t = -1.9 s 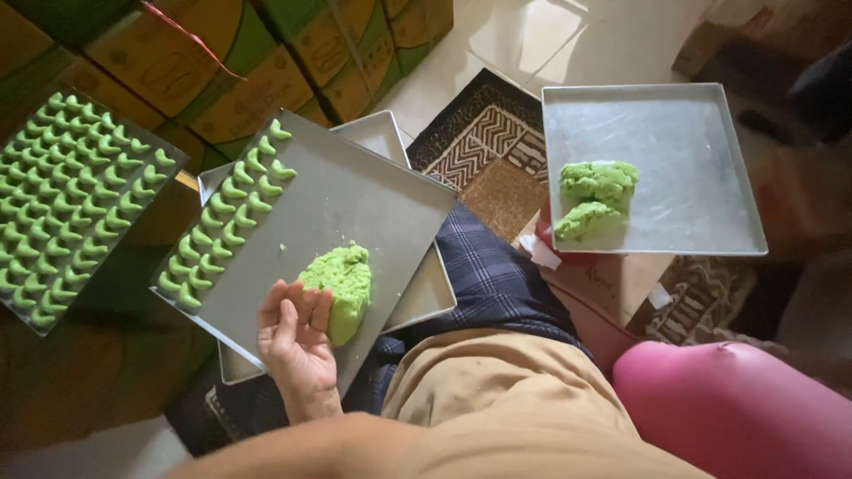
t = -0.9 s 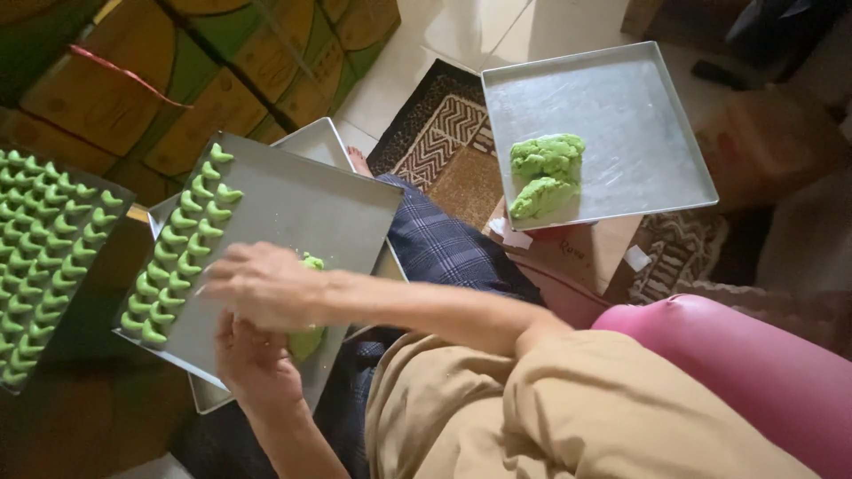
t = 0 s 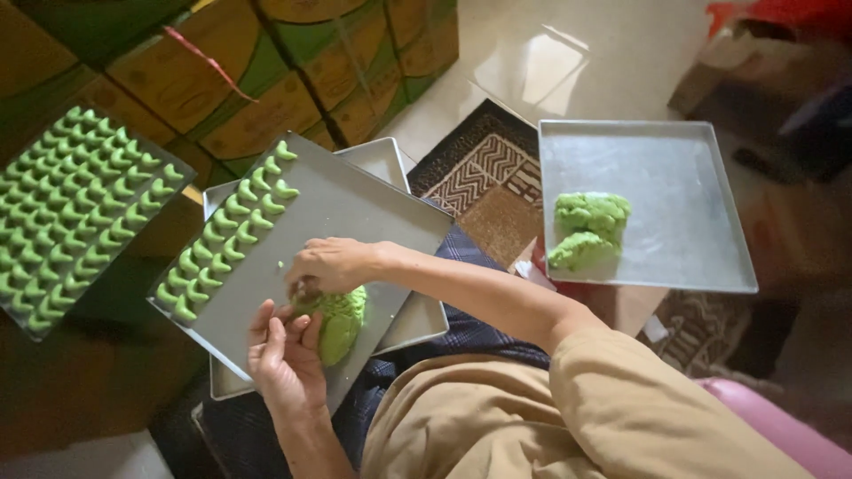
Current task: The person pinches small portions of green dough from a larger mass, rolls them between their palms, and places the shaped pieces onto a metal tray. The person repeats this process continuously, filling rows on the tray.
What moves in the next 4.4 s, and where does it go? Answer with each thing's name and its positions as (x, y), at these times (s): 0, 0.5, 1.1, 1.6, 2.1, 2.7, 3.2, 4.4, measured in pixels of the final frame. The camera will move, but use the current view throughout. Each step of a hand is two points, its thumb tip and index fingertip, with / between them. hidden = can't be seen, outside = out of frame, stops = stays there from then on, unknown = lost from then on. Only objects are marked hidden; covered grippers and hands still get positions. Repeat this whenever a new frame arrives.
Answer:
small green dough piece: hidden hidden (289, 284) (269, 295) (273, 295) hidden hidden hidden
left hand: (276, 319)/(271, 303) (269, 323)/(264, 307) (284, 308)/(267, 284) (259, 295)/(263, 280) (263, 296)/(284, 284) (160, 350)/(218, 269) (157, 345)/(199, 266) (148, 344)/(189, 262)
right hand: (304, 292)/(291, 292) (297, 285)/(291, 280) (290, 273)/(281, 265) (275, 299)/(260, 284) (277, 290)/(264, 289) (260, 362)/(227, 326) (265, 405)/(220, 361) (281, 388)/(235, 341)

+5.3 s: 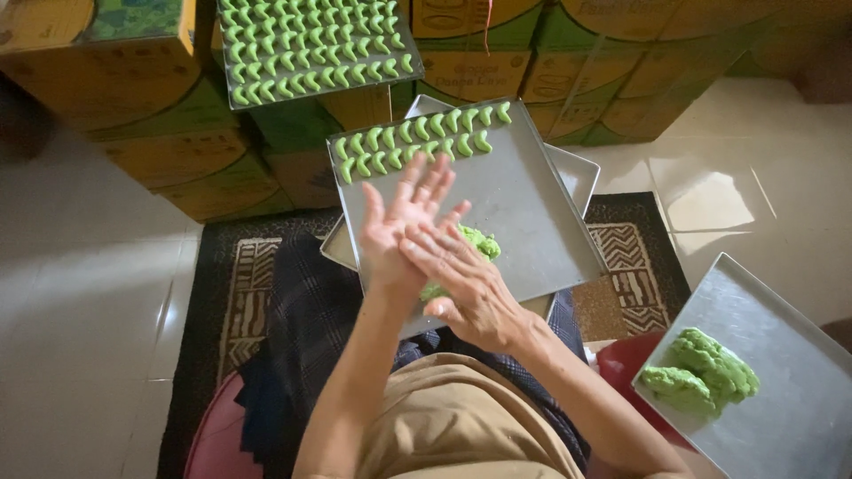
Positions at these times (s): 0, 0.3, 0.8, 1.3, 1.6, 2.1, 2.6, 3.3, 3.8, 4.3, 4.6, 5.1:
small green dough piece: hidden hidden (424, 240) (433, 239) (449, 206) (450, 209) (454, 205) (506, 127) (497, 138) stops
left hand: (363, 182)/(421, 149) (373, 187)/(431, 160) (374, 188)/(425, 164) (392, 182)/(443, 160) (434, 203)/(455, 208) (444, 212)/(456, 223) (450, 212)/(461, 211) (441, 226)/(444, 209) (434, 228)/(437, 214) stops
right hand: (424, 319)/(402, 242) (429, 316)/(406, 238) (476, 231)/(454, 193) (445, 236)/(436, 218) (458, 208)/(457, 194) (459, 212)/(459, 198) (466, 207)/(463, 194) (518, 127)/(514, 112) (499, 132)/(495, 127) (502, 197)/(493, 186) (490, 259)/(483, 239) (495, 254)/(486, 232)

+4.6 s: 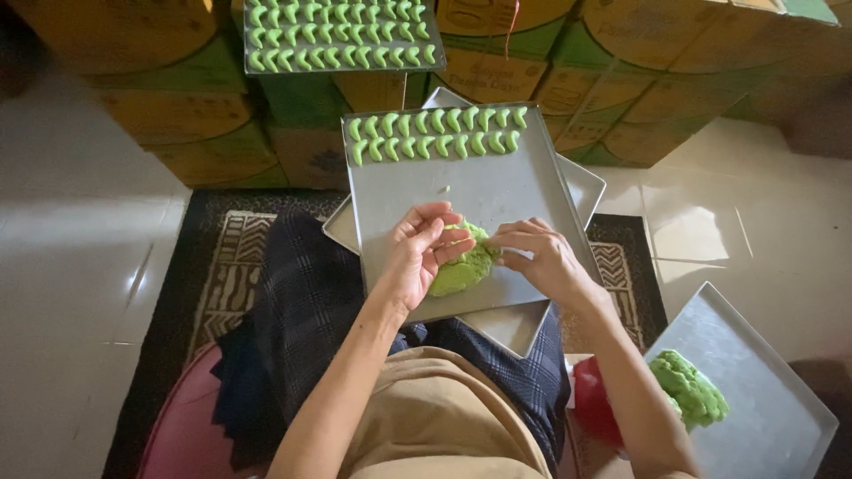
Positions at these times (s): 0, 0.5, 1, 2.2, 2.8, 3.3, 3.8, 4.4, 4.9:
small green dough piece: hidden hidden (494, 237) (494, 212) (486, 217) (479, 214) (482, 217) (483, 222) hidden
left hand: (441, 220)/(444, 207) (442, 220)/(444, 207) (443, 220)/(445, 206) (462, 220)/(469, 199) (481, 209)/(485, 202) (471, 215)/(484, 215) (474, 207)/(486, 212) (471, 203)/(491, 219) (398, 164)/(449, 145)
right hand: (494, 260)/(489, 239) (499, 256)/(492, 233) (493, 240)/(489, 227) (495, 209)/(490, 197) (482, 221)/(471, 194) (472, 223)/(472, 198) (467, 231)/(473, 201) (468, 229)/(476, 199) (444, 304)/(429, 229)

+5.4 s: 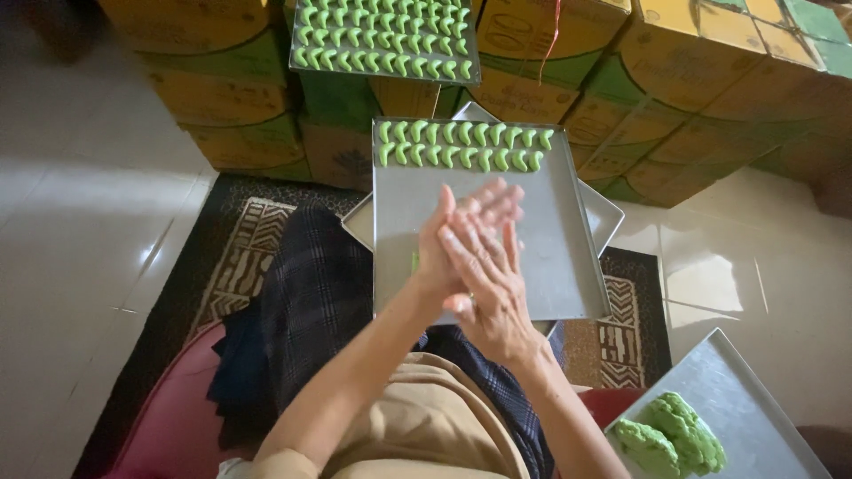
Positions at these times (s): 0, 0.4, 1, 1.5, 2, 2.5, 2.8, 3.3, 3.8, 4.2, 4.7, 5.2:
small green dough piece: hidden hidden hidden hidden hidden (460, 258) (462, 257) (488, 226) (492, 228) (495, 228) (550, 198) (561, 159)
left hand: (425, 176)/(484, 166) (433, 188)/(496, 173) (408, 180)/(468, 160) (425, 186)/(487, 174) (404, 177)/(465, 160) (429, 188)/(489, 179) (429, 180)/(488, 171) (477, 214)/(493, 228) (481, 226)/(494, 228) (482, 229)/(496, 222) (476, 232)/(487, 214) (463, 237)/(472, 224)
right hand: (448, 313)/(439, 232) (449, 304)/(456, 226) (445, 337)/(436, 261) (441, 331)/(440, 245) (445, 351)/(436, 262) (470, 314)/(462, 230) (463, 264)/(461, 239) (491, 238)/(494, 207) (496, 230)/(497, 211) (492, 234)/(496, 211) (534, 209)/(546, 189) (562, 166)/(565, 151)

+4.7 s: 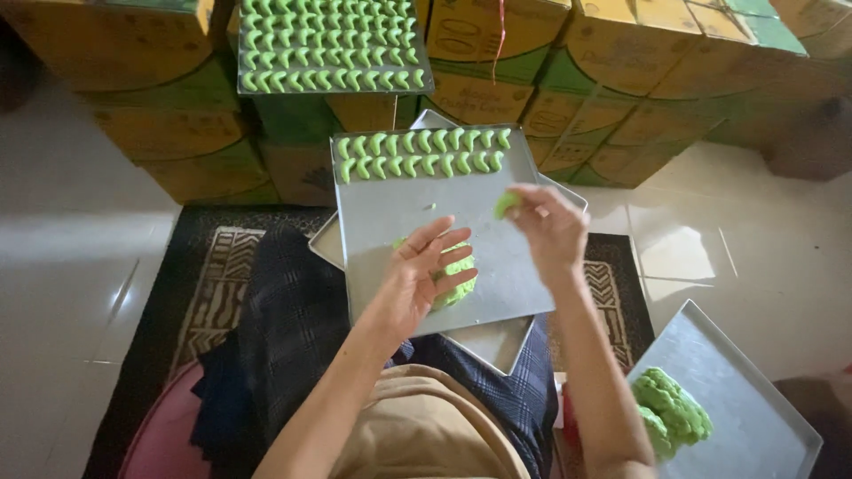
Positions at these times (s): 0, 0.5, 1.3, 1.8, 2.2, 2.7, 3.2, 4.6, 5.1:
small green dough piece: (506, 204) (519, 159) (508, 161) stops
left hand: (444, 241)/(453, 221) (433, 247)/(441, 232) (431, 247)/(440, 233) (431, 248)/(439, 234) (422, 241)/(434, 233) (406, 238)/(422, 235) (415, 246)/(422, 240) (440, 233)/(452, 223) (456, 238)/(468, 225)
right hand: (499, 211)/(507, 190) (523, 164)/(524, 149) (517, 165)/(518, 152) (525, 166)/(522, 155) (486, 216)/(480, 200) (452, 253)/(444, 239) (459, 245)/(450, 241) (455, 246)/(445, 223) (457, 244)/(451, 229)

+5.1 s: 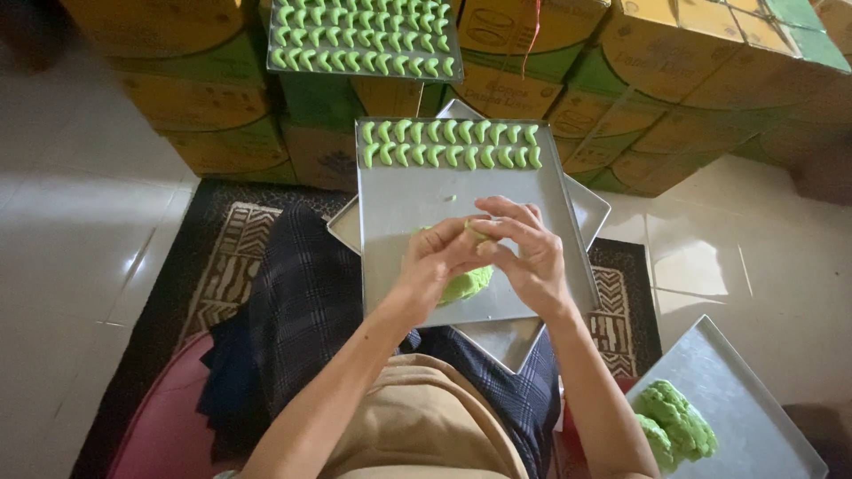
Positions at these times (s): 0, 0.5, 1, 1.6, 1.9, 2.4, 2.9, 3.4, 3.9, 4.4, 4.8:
small green dough piece: (475, 236) (476, 240) (445, 243) hidden hidden hidden hidden (443, 265) (459, 242) (466, 229) (462, 225)
left hand: (476, 233)/(489, 221) (473, 229)/(493, 239) (406, 188)/(475, 179) (403, 199)/(473, 186) (399, 196)/(463, 180) (393, 191)/(457, 172) (393, 193)/(451, 176) (401, 197)/(461, 185) (431, 198)/(468, 194) (452, 230)/(461, 240) (455, 231)/(467, 232)
right hand: (478, 240)/(472, 224) (482, 240)/(475, 220) (448, 301)/(446, 231) (429, 331)/(425, 242) (443, 321)/(427, 248) (448, 327)/(430, 255) (448, 340)/(427, 265) (470, 303)/(438, 242) (465, 247)/(465, 232) (470, 237)/(475, 203) (470, 224)/(470, 211)

